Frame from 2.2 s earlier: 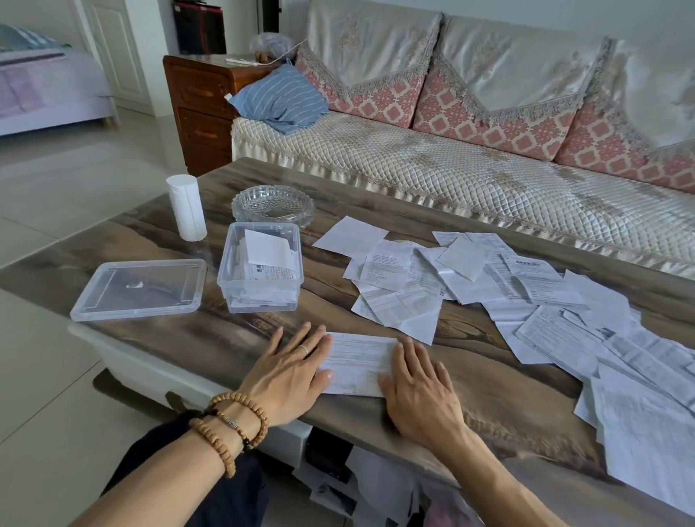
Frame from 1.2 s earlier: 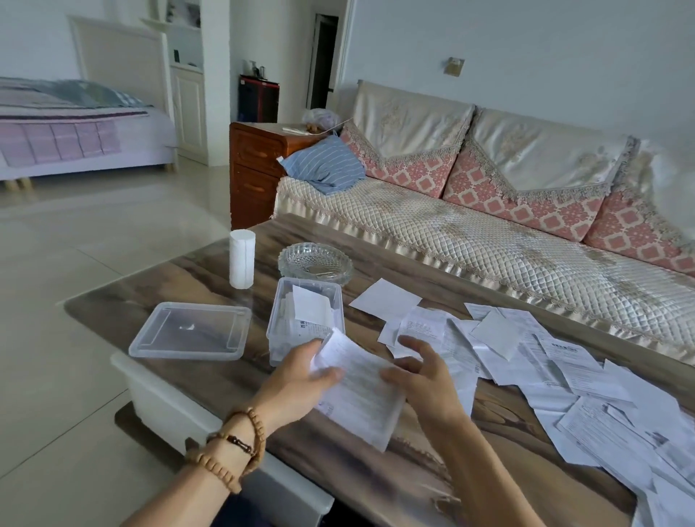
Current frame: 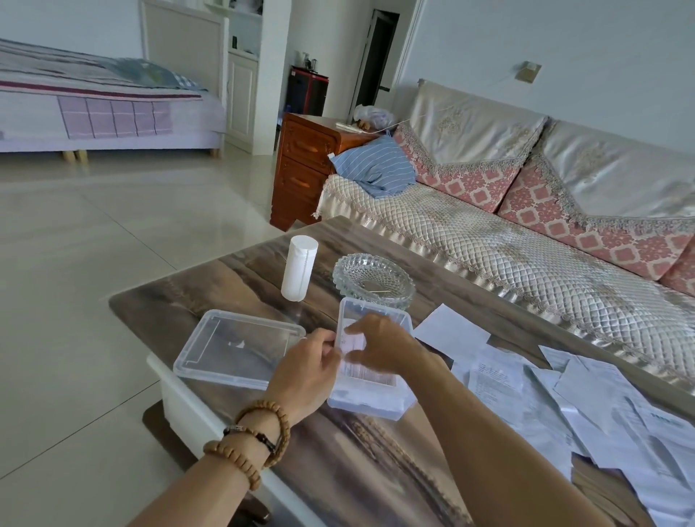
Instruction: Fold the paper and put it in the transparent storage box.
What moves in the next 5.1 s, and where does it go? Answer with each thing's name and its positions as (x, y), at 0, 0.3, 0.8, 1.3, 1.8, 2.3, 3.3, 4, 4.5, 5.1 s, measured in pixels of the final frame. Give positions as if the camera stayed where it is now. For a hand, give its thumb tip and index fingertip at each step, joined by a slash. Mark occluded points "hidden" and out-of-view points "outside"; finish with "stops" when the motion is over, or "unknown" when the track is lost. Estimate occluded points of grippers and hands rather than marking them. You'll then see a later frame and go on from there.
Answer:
folded white printed paper: (361, 356) (371, 347) stops
stack of white leaflets with bold heading: (545, 460) (545, 460) (545, 460) (521, 442) outside outside (481, 466) (565, 514) (536, 492) (479, 441)
long printed paper sheet: hidden hidden hidden (566, 407) outside outside outside stops
small creased printed leaflet: (500, 380) (500, 380) (500, 380) (500, 380) (500, 380) (500, 380) (460, 379) (569, 409) (552, 451) (481, 432)
small plain white paper sheet: (451, 334) (451, 334) (451, 334) (451, 334) (451, 334) (451, 334) (451, 334) (451, 334) (451, 334) (431, 328)
left hand: (337, 341)/(338, 333) (344, 342)/(347, 328) (517, 457)/(507, 431) (522, 466)/(499, 431) (536, 452)/(503, 452) (510, 495)/(508, 507) (458, 416)/(455, 408) (544, 448)/(517, 462) (536, 455)/(512, 446) (458, 419)/(426, 351)
right hand: (344, 352)/(344, 327) (397, 333)/(387, 322) (574, 499)/(570, 484) (534, 426)/(542, 428) outside outside (472, 392)/(489, 374) (592, 424)/(574, 409) (566, 451)/(563, 483) (444, 325)/(479, 319)

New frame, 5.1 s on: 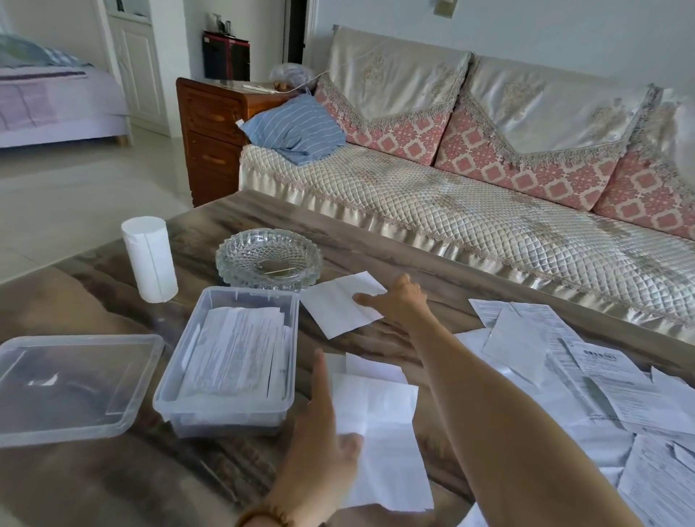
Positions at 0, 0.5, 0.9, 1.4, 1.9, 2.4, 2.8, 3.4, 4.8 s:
stack of white leaflets with bold heading: (375, 446) (380, 448) (404, 465) (416, 506) (352, 524) (331, 524) outside outside outside
long printed paper sheet: (474, 518) (474, 518) (474, 518) (474, 518) (474, 518) (474, 518) (474, 518) outside outside
small creased printed leaflet: (375, 435) (395, 464) hidden hidden hidden hidden hidden hidden hidden
small plain white paper sheet: (344, 303) (388, 299) (417, 442) (417, 465) (352, 487) (334, 490) (311, 513) hidden hidden
left hand: (358, 416)/(309, 341) (352, 433)/(348, 356) (390, 472)/(313, 382) (314, 466)/(378, 458) (291, 477)/(280, 448) (289, 492)/(282, 462) (268, 504)/(249, 479) outside outside
right hand: (356, 298)/(400, 282) (410, 309)/(412, 300) (429, 468)/(444, 418) (421, 480)/(448, 463) outside/(389, 496) (364, 521)/(365, 497) (350, 522)/(369, 486) outside outside

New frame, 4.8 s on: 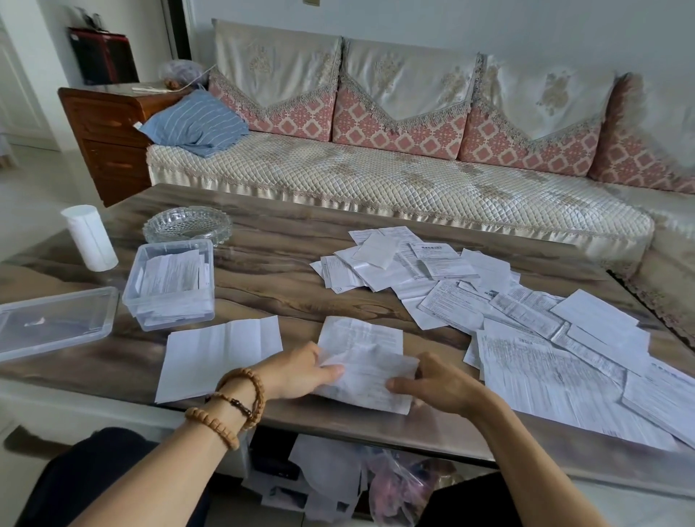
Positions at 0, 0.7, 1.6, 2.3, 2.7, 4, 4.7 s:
long printed paper sheet: (364, 364) (359, 358) (363, 357) (368, 359) (360, 357) (359, 356) (209, 353)
left hand: (344, 365)/(328, 371) (328, 332)/(321, 325) (329, 325)/(328, 308) (359, 354)/(359, 325) (353, 381)/(357, 325) (338, 386)/(337, 326) (202, 359)/(199, 341)
right hand: (386, 384)/(403, 394) (399, 345)/(405, 359) (395, 340)/(405, 348) (400, 333)/(410, 324) (356, 373)/(375, 334) (390, 358)/(394, 348) (246, 340)/(239, 346)

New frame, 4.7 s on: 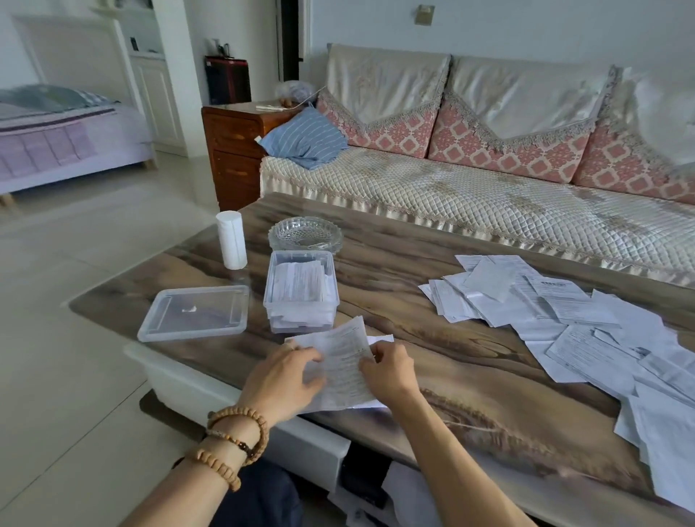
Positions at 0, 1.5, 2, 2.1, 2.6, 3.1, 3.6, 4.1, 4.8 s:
stack of white leaflets with bold heading: (379, 342) (398, 359) (409, 354) (406, 354) (404, 359) (406, 366) (408, 390) (415, 384) (403, 370)
long printed paper sheet: (338, 367) (394, 361) (403, 358) (401, 358) (398, 362) (395, 364) (399, 386) hidden hidden
left hand: (331, 372)/(325, 352) (373, 357)/(364, 344) (381, 358)/(378, 346) (380, 356)/(375, 345) (372, 352)/(366, 360) (374, 376)/(381, 381) (384, 442)/(393, 381) (395, 381)/(369, 393) (382, 351)/(361, 360)
right hand: (368, 359)/(361, 365) (416, 369)/(417, 355) (420, 373)/(415, 346) (419, 376)/(415, 354) (426, 350)/(427, 354) (410, 423)/(396, 402) (434, 421)/(400, 399) (432, 399)/(463, 424) (432, 357)/(439, 372)

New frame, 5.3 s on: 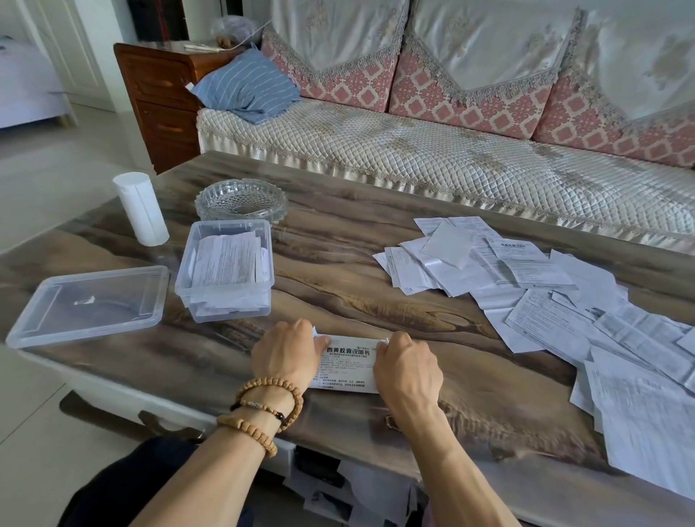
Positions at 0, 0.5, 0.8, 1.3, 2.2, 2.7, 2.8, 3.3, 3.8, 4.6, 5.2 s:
stack of white leaflets with bold heading: (347, 364) (350, 364) (349, 364) (339, 363) (355, 361) (344, 349) (335, 340) (259, 262) (230, 262) stops
left hand: (328, 327)/(305, 336) (324, 334)/(308, 317) (325, 355)/(333, 343) (319, 368)/(326, 333) (320, 368)/(320, 334) (314, 332)/(312, 312) (322, 315)/(308, 290) (203, 266)/(211, 258) (226, 292)/(226, 277) (334, 301)/(330, 275) (431, 255)/(412, 241)
right hand: (389, 335)/(395, 348) (390, 336)/(395, 347) (390, 335)/(398, 344) (362, 363)/(372, 329) (400, 358)/(411, 344) (378, 368)/(368, 350) (371, 350)/(360, 334) (274, 259)/(262, 256) (259, 250)/(254, 249) (375, 314)/(377, 327) (474, 245)/(495, 254)

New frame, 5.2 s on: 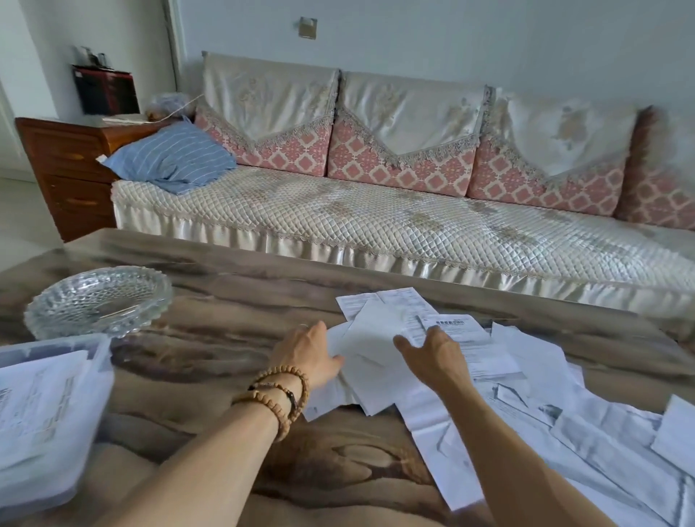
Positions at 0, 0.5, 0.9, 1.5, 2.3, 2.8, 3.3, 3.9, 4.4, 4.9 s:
bunch of white paper slips: (369, 359) (363, 367) (361, 420) (337, 472) outside outside outside outside outside outside
left hand: (343, 354)/(323, 335) (361, 378)/(330, 341) (326, 416)/(314, 413) (246, 477)/(266, 477) outside/(249, 515) outside outside outside outside outside
right hand: (397, 336)/(426, 341) (367, 355)/(386, 339) (404, 412)/(405, 399) (382, 494)/(391, 504) outside outside outside outside outside outside

